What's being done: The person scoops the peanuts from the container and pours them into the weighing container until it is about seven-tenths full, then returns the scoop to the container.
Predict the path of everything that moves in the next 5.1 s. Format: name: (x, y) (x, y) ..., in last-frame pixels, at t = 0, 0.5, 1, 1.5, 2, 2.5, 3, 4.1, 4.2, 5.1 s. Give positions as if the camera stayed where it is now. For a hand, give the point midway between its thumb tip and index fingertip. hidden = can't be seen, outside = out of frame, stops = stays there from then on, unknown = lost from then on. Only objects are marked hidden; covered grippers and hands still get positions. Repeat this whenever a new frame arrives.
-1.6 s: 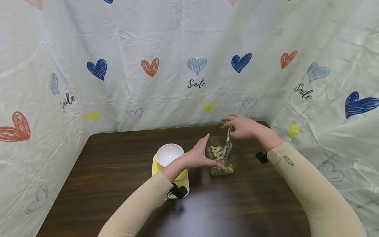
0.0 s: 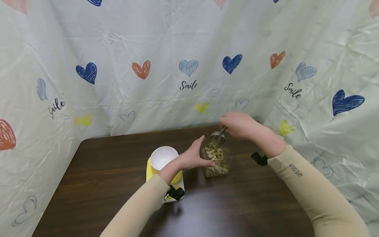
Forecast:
metal scoop: (218, 138) (217, 144) (219, 146) (219, 147) (218, 150) (218, 150) (218, 149) (219, 150) (219, 149) (220, 144)
right hand: (230, 130) (227, 138) (228, 140) (228, 143) (227, 145) (228, 144) (229, 143) (230, 142) (230, 142) (232, 136)

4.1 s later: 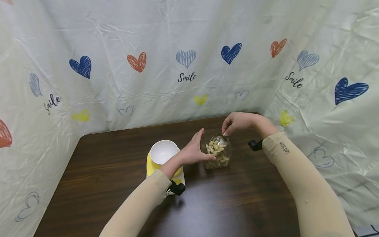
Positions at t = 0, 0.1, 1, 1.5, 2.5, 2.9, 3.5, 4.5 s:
metal scoop: (219, 142) (219, 142) (220, 136) (225, 133) (224, 129) (215, 128) (190, 132) (179, 139)
right hand: (230, 134) (229, 134) (232, 128) (239, 126) (241, 124) (231, 122) (207, 126) (194, 132)

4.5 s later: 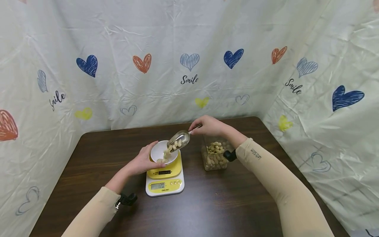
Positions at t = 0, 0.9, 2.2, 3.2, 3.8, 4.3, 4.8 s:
metal scoop: (181, 140) (185, 135) (221, 131) (217, 138) (217, 141) (217, 145) (218, 146)
left hand: (166, 153) (165, 151) (207, 144) (214, 143) stops
right hand: (195, 133) (201, 129) (238, 127) (230, 132) (227, 135) (226, 140) (228, 141)

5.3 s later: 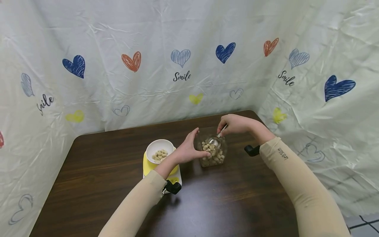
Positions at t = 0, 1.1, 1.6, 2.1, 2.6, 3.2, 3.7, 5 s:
metal scoop: (214, 142) (216, 140) (216, 139) (216, 135) (219, 133) (223, 131) (222, 132) (201, 127)
left hand: (209, 140) (209, 140) (209, 140) (209, 140) (209, 140) (209, 140) (209, 140) (162, 144)
right hand: (224, 135) (229, 131) (229, 131) (230, 127) (234, 125) (238, 125) (239, 126) (219, 123)

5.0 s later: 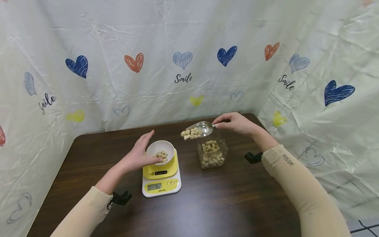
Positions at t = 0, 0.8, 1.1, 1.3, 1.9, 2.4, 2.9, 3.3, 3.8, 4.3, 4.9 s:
metal scoop: (202, 129) (181, 134) (178, 138) (177, 140) (177, 138) (194, 126) (215, 128) (219, 133) (215, 135) (212, 138) (211, 141)
left hand: (163, 145) (160, 153) (160, 153) (161, 153) (161, 153) (162, 146) (184, 145) (204, 145) (208, 142) stops
right hand: (219, 125) (199, 129) (194, 133) (192, 133) (192, 130) (212, 121) (233, 124) (236, 127) (229, 129) (223, 132) (221, 134)

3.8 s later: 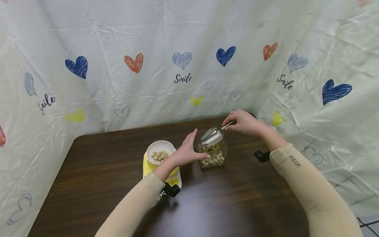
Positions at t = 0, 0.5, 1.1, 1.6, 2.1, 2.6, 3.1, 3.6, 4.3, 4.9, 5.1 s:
metal scoop: (214, 135) (212, 137) (211, 140) (211, 142) (212, 145) (214, 144) (216, 143) (216, 142) (216, 141) stops
right hand: (229, 128) (223, 132) (221, 134) (221, 135) (222, 141) (227, 136) (229, 135) (231, 135) (232, 134) stops

